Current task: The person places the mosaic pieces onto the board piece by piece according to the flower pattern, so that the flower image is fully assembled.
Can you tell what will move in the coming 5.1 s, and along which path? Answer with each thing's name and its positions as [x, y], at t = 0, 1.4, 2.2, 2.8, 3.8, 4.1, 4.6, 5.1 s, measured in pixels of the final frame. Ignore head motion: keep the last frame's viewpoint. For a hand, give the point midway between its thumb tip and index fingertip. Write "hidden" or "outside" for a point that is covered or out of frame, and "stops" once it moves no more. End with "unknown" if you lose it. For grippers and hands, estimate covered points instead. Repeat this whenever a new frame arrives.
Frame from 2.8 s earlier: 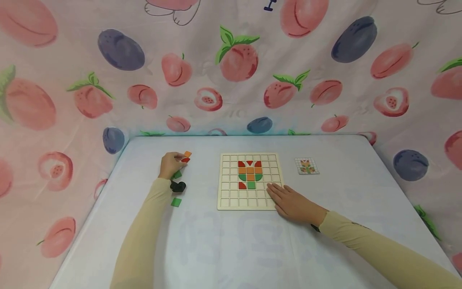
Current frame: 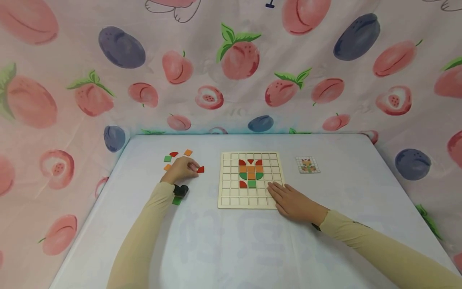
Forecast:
red quarter-circle mosaic piece: [201, 169] [204, 172] [213, 168] [239, 175] [260, 183] stops
left hand: [201, 172] [206, 174] [214, 170] [242, 176] [262, 184] stops

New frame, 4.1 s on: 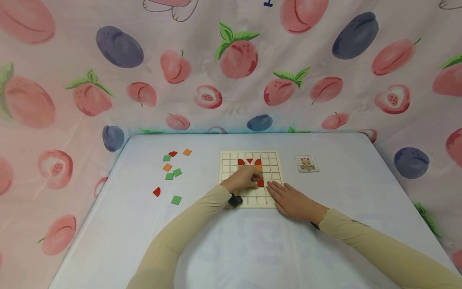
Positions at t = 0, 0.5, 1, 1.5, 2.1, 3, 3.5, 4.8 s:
left hand: [262, 183] [262, 184] [261, 182] [248, 176] [206, 172] [181, 189] [179, 195] [177, 198]

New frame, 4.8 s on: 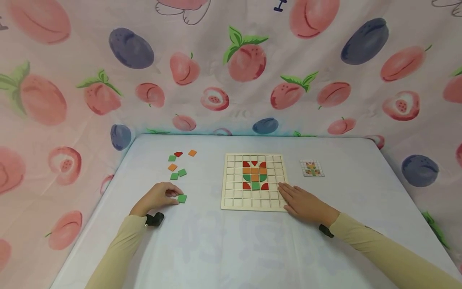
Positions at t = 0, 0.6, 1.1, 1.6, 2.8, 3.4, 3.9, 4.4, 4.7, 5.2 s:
green square mosaic piece: [182, 198] [201, 188] [222, 185] [235, 184] stops
green square mosaic piece: [174, 176] [174, 176] [174, 176] [174, 176] [174, 176] [174, 176] [174, 176] [174, 177] [174, 175] [187, 173]
left hand: [182, 198] [201, 189] [223, 185] [235, 185] [211, 171] [178, 174] [175, 177] [175, 177] [175, 176] [188, 175]

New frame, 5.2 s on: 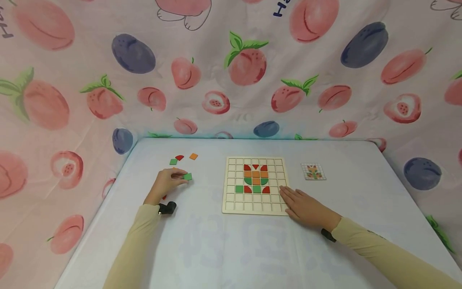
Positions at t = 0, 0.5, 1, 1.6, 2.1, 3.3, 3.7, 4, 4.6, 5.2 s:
green square mosaic piece: [188, 177] [214, 174] [238, 175] [263, 183] [271, 187] [274, 189] stops
left hand: [189, 178] [215, 175] [239, 177] [263, 184] [272, 188] [274, 190] [275, 190] [274, 188] [248, 177] [201, 163]

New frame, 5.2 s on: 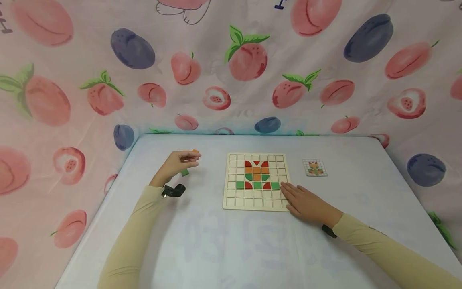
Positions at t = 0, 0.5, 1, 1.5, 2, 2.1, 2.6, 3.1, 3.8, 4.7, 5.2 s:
green square mosaic piece: [184, 172] [184, 172] [184, 172] [184, 172] [185, 172] [185, 172] [184, 172] [188, 170] [223, 175] [252, 189] [257, 193]
left hand: [201, 160] [182, 163] [184, 169] [184, 171] [186, 172] [186, 172] [185, 173] [190, 171] [224, 177] [252, 190] [257, 194]

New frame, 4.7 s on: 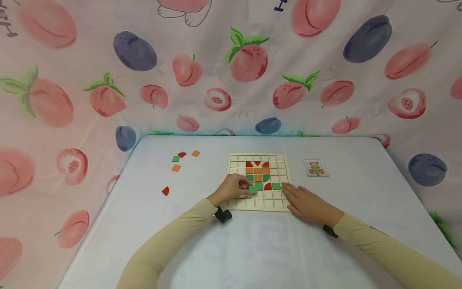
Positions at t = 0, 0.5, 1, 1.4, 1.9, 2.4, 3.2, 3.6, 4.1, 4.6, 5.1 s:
left hand: [253, 191] [258, 194] [259, 195] [256, 193] [237, 179] [201, 164] [177, 167] [178, 168] stops

